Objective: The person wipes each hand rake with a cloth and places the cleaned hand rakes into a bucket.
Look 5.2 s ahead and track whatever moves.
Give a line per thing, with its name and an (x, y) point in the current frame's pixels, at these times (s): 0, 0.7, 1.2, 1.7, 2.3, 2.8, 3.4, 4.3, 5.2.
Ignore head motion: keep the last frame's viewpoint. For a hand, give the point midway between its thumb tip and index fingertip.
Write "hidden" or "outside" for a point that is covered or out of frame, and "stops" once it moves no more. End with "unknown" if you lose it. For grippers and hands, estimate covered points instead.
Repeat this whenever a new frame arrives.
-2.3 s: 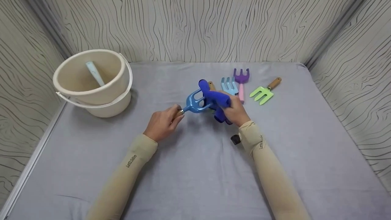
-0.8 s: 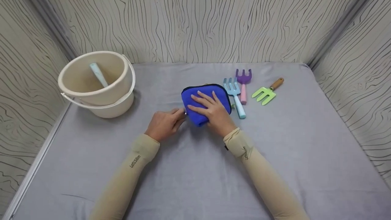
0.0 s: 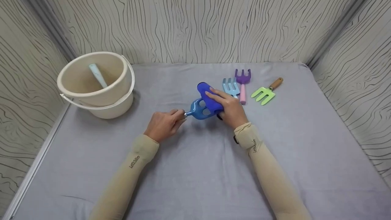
dark blue hand rake with wooden handle: (191, 113) (191, 111) (184, 103) (189, 106) (188, 108) (189, 109) (190, 110) (189, 113) (195, 113)
blue cloth with black trim: (211, 99) (217, 100) (219, 100) (212, 97) (208, 105) (214, 100) (239, 88) (203, 109) (218, 101)
left hand: (189, 123) (190, 122) (187, 117) (191, 121) (192, 126) (192, 127) (194, 127) (196, 129) (199, 131)
right hand: (216, 106) (223, 104) (228, 101) (215, 102) (206, 114) (212, 108) (239, 94) (202, 115) (222, 103)

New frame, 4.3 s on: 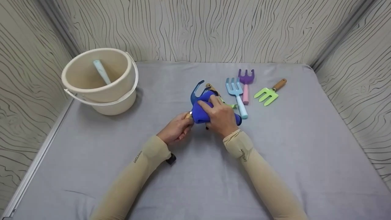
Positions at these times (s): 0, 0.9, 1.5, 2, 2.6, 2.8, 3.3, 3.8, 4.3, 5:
dark blue hand rake with wooden handle: (192, 112) (197, 112) (196, 111) (194, 119) (201, 117) (202, 116) (199, 114) (197, 111) (204, 119) (199, 116)
blue cloth with black trim: (205, 108) (221, 100) (211, 106) (206, 108) (212, 106) (212, 106) (234, 99) (226, 98) (219, 106) (219, 102)
left hand: (198, 128) (201, 129) (202, 126) (205, 129) (205, 133) (205, 133) (203, 130) (202, 126) (208, 126) (191, 112)
right hand: (204, 114) (224, 103) (211, 109) (205, 113) (213, 107) (215, 106) (239, 95) (235, 92) (228, 105) (227, 99)

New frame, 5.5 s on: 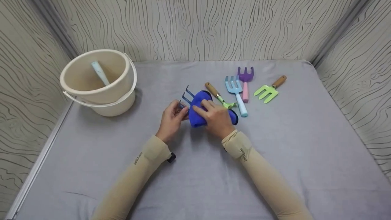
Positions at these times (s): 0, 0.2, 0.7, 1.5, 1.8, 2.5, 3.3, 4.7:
dark blue hand rake with wooden handle: (189, 103) (190, 103) (194, 109) (189, 104) (189, 102) (184, 94) (192, 93) (191, 106)
blue cloth with black trim: (202, 109) (203, 109) (208, 103) (201, 104) (201, 106) (206, 108) (210, 103) (232, 96)
left hand: (192, 113) (193, 114) (193, 114) (186, 109) (182, 107) (170, 101) (182, 106) (191, 109)
right hand: (199, 118) (200, 118) (207, 110) (203, 108) (204, 110) (212, 106) (228, 89) (239, 88)

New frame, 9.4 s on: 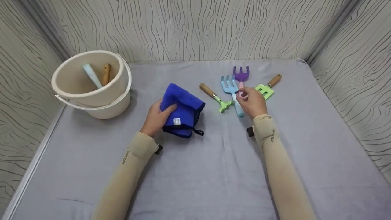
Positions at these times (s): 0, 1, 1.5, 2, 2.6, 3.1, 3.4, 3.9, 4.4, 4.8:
blue cloth with black trim: (182, 111) (171, 110) (172, 110) (177, 103) (179, 108) (175, 105) (171, 103) (167, 101) (150, 95) (175, 97)
light blue hand rake: (233, 94) (237, 88) (227, 89) (206, 92) (188, 104) (187, 105) (185, 105) (186, 104) (205, 97) (205, 105)
left hand: (181, 107) (170, 105) (169, 106) (175, 100) (179, 107) (173, 106) (170, 105) (166, 105) (154, 103) (194, 110)
right hand: (242, 100) (243, 99) (235, 101) (214, 105) (197, 117) (195, 119) (195, 120) (196, 116) (213, 108) (208, 111)

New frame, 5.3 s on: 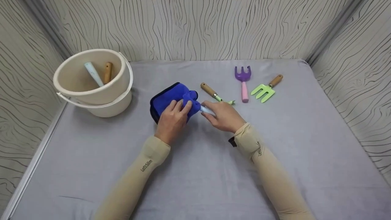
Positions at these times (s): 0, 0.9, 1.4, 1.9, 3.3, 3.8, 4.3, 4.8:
blue cloth with black trim: (174, 101) (138, 96) (190, 115) (187, 114) (187, 117) (181, 118) (178, 111) (174, 105)
light blue hand rake: (202, 108) (202, 105) (206, 104) (203, 109) (200, 105) (197, 108) (202, 106) (217, 84)
left hand: (193, 111) (162, 97) (196, 110) (197, 110) (196, 114) (189, 115) (186, 116) (183, 101)
right hand: (205, 116) (211, 113) (211, 110) (207, 115) (208, 114) (207, 117) (212, 113) (225, 98)

